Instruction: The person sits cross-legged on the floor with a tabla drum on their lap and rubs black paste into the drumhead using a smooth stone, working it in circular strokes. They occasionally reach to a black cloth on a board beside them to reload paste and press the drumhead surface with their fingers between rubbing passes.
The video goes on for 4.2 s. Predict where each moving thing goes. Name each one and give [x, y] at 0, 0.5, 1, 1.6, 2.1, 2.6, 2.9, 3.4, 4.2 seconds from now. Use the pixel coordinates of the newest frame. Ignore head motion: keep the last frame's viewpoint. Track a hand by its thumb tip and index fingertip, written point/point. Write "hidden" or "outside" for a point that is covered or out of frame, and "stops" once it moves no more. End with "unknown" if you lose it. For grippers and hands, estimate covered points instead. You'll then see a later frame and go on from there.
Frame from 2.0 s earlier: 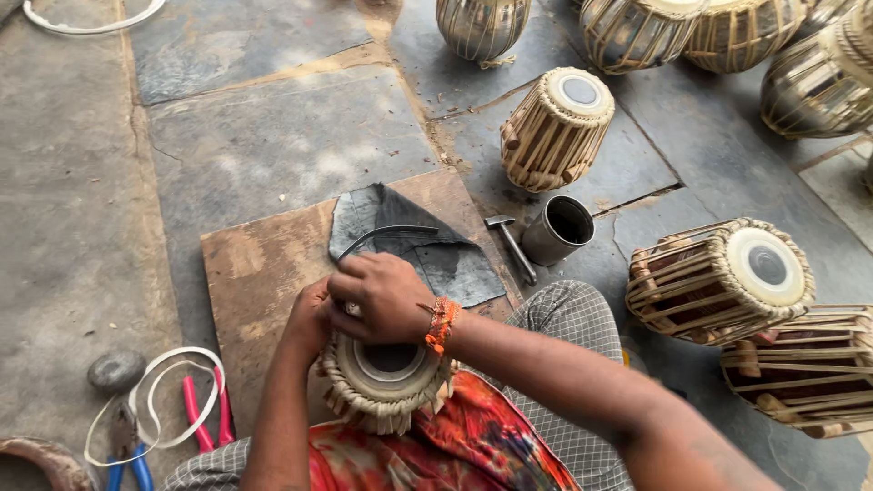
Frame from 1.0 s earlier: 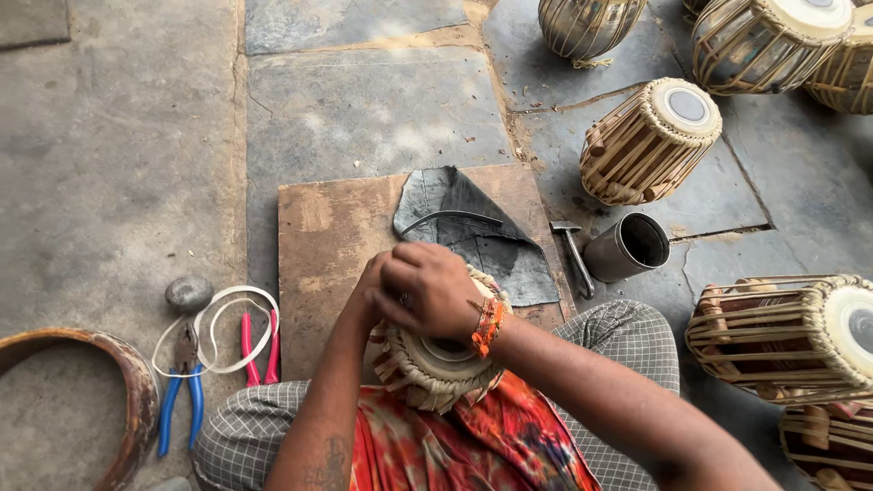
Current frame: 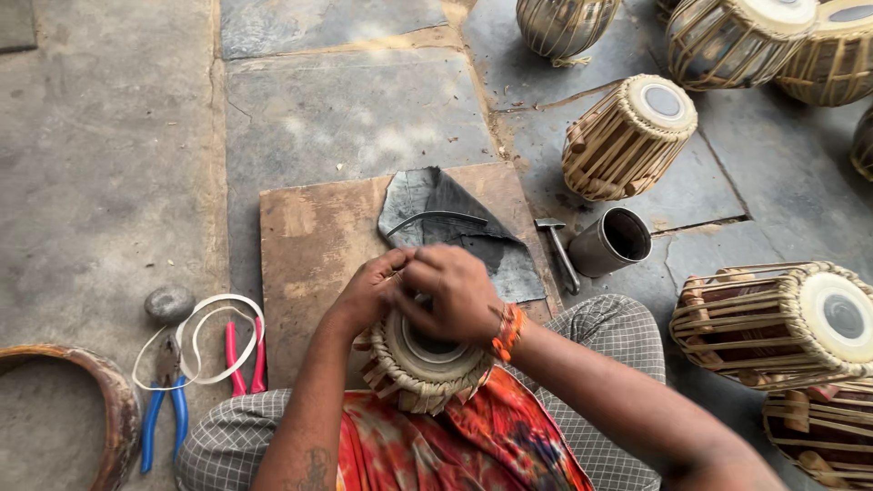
small tabla drum with braided rim and black centre: [428, 355] [436, 319] [430, 366] [405, 320] [410, 330] [415, 332] [420, 339] [425, 323] [429, 354]
curved black strip: [434, 213] [434, 213] [434, 213] [441, 217] [299, 174] hidden hidden hidden hidden
left hand: [419, 275]/[428, 258] [415, 257]/[402, 262] [427, 267]/[436, 260] [401, 226]/[392, 219] [267, 240]/[254, 242] outside [248, 298]/[240, 275] [398, 274]/[413, 270] [393, 265]/[394, 268]
right hand: [392, 347]/[412, 335] [404, 373]/[416, 358] [396, 344]/[409, 329] [403, 358]/[424, 351] [410, 352]/[421, 343] [406, 343]/[419, 337] [405, 315]/[423, 310] [376, 382]/[395, 361] [385, 332]/[396, 316]

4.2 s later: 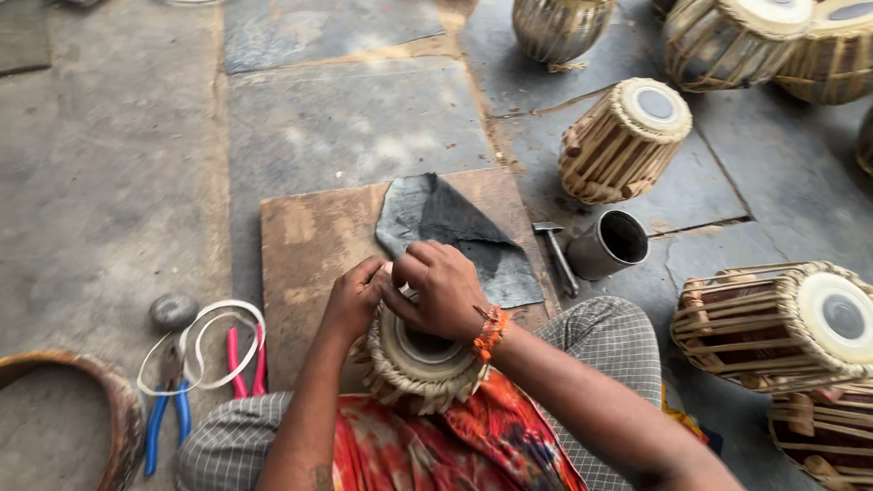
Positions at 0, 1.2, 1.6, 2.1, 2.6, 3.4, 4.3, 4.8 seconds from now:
small tabla drum with braided rim and black centre: [426, 357] [427, 353] [409, 329] [427, 359] [409, 329] [420, 364] [417, 363] [403, 326]
left hand: [389, 270]/[391, 273] [456, 303]/[450, 295] [503, 340]/[473, 329] [480, 315]/[455, 319] [477, 327]/[456, 334] [469, 310]/[450, 314] [459, 311]/[442, 309] [469, 327]/[453, 324]
right hand: [379, 336]/[390, 319] [443, 283]/[428, 271] [444, 284]/[434, 283] [448, 283]/[437, 283] [442, 284]/[432, 285] stops

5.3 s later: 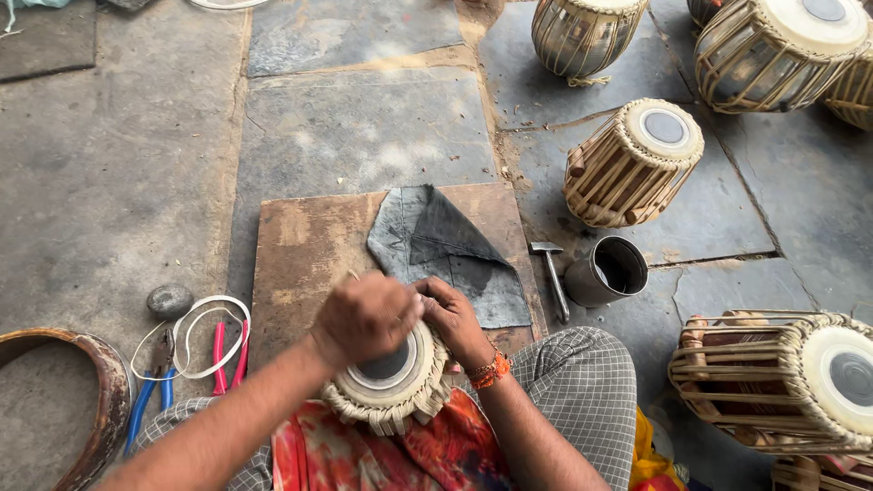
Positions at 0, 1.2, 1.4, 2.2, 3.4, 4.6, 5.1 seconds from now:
small tabla drum with braided rim and black centre: [386, 374] [381, 339] [398, 377] [382, 347] [383, 340] [365, 352] [372, 353]
smooth black polishing stone: hidden hidden hidden hidden hidden [315, 278] [338, 280]
left hand: [434, 333]/[419, 325] [447, 316]/[430, 313] [470, 332]/[455, 322] [467, 330]/[453, 318] [447, 333]/[432, 306] [305, 234]/[306, 246] [330, 231]/[330, 245]
right hand: [415, 299]/[408, 297] [429, 306]/[420, 299] [433, 298]/[422, 297] [436, 305]/[431, 284] [433, 300]/[421, 297] [393, 432]/[412, 339] [405, 419]/[407, 344]

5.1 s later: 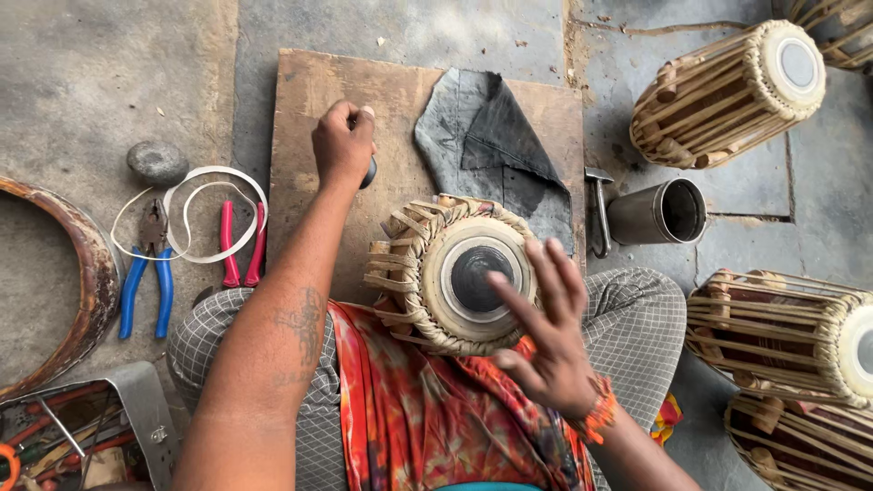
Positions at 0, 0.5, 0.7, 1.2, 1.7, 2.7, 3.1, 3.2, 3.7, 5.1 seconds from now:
small tabla drum with braided rim and black centre: [457, 277] [457, 277] [457, 277] [461, 272] [469, 274] [463, 271] [466, 268] [468, 269] [466, 265] [472, 263]
smooth black polishing stone: [368, 172] [366, 173] [367, 174] [363, 218] [342, 228] [334, 228] [331, 231] [337, 233] [334, 219] [346, 184]
left hand: [367, 109]/[363, 126] [367, 114]/[364, 129] [375, 118]/[372, 130] [427, 192]/[417, 205] [409, 225]/[414, 201] [407, 228]/[414, 207] [399, 234]/[394, 218] [403, 235]/[401, 216] [402, 211]/[398, 200] [360, 160]/[354, 154]
right hand: [501, 353]/[504, 273] [487, 358]/[494, 278] [485, 369]/[495, 296] [477, 339]/[483, 285] [492, 351]/[510, 280] [466, 343]/[483, 267] [529, 351]/[547, 258] [477, 371]/[495, 290] [471, 384]/[482, 313] [497, 319]/[500, 249]

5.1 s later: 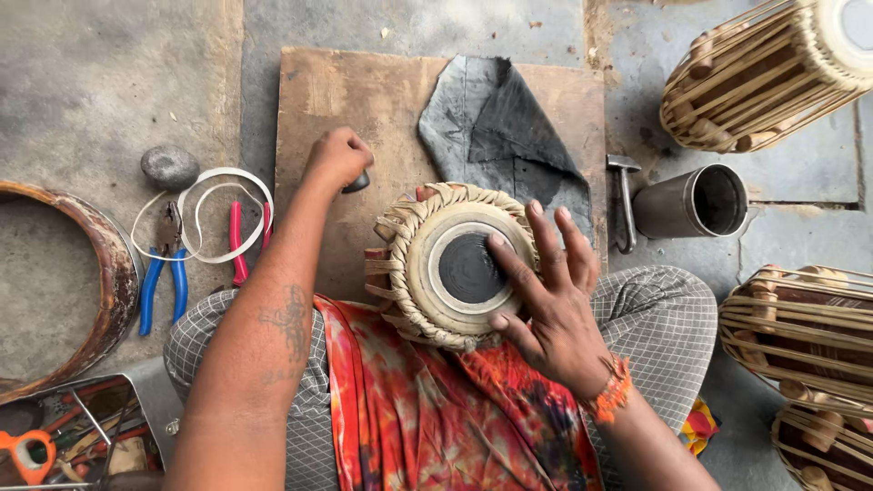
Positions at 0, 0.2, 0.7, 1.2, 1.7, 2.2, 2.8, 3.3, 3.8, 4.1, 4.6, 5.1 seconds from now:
small tabla drum with braided rim and black centre: [454, 266] [461, 270] [470, 272] [475, 263] [471, 260] [471, 258] [476, 265] [451, 265] [458, 261] [460, 262] [460, 270] [444, 272]
smooth black polishing stone: [356, 181] [354, 163] [505, 429] [484, 408] [470, 396] [462, 411] [547, 312] hidden hidden hidden hidden [515, 200]
left hand: [369, 156]/[363, 151] [364, 109]/[366, 107] [483, 330]/[453, 266] [511, 331]/[483, 245] [523, 341]/[500, 243] [526, 349]/[506, 264] [504, 219]/[515, 181] [474, 177]/[467, 172] [480, 183]/[486, 182] [471, 179]/[467, 174] [464, 182]/[461, 183] [442, 179]/[443, 197]
right hand: [491, 323]/[496, 248] [486, 327]/[493, 252] [493, 411]/[477, 383] [483, 392]/[470, 366] [480, 390]/[470, 364] [472, 433]/[469, 389] [532, 292]/[548, 269] [455, 251]/[453, 233] [433, 277]/[427, 259] [417, 294]/[429, 261] [503, 166]/[501, 169] [500, 222]/[511, 203]

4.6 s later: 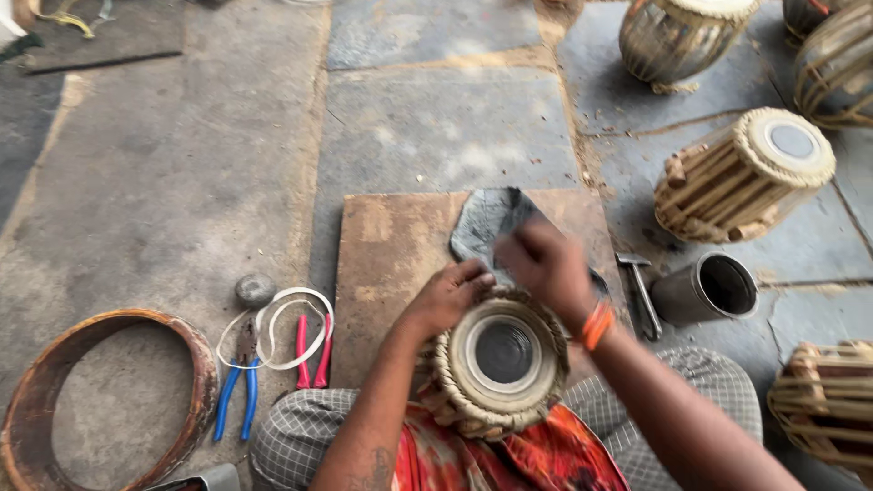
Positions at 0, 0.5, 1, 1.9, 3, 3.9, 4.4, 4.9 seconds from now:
small tabla drum with braided rim and black centre: [496, 361] [482, 364] [481, 374] [481, 373] [485, 369] stops
black-stained grey cloth: [502, 232] [502, 232] [522, 246] stops
left hand: [492, 284]/[490, 285] [474, 283]/[476, 298] [468, 288]/[470, 305] [467, 284]/[471, 304] [474, 280]/[477, 299] stops
right hand: [523, 268]/[521, 271] [530, 321]/[538, 303] [554, 270]/[545, 251] [557, 291]/[551, 259] [565, 286]/[554, 248] [569, 284]/[557, 255] stops

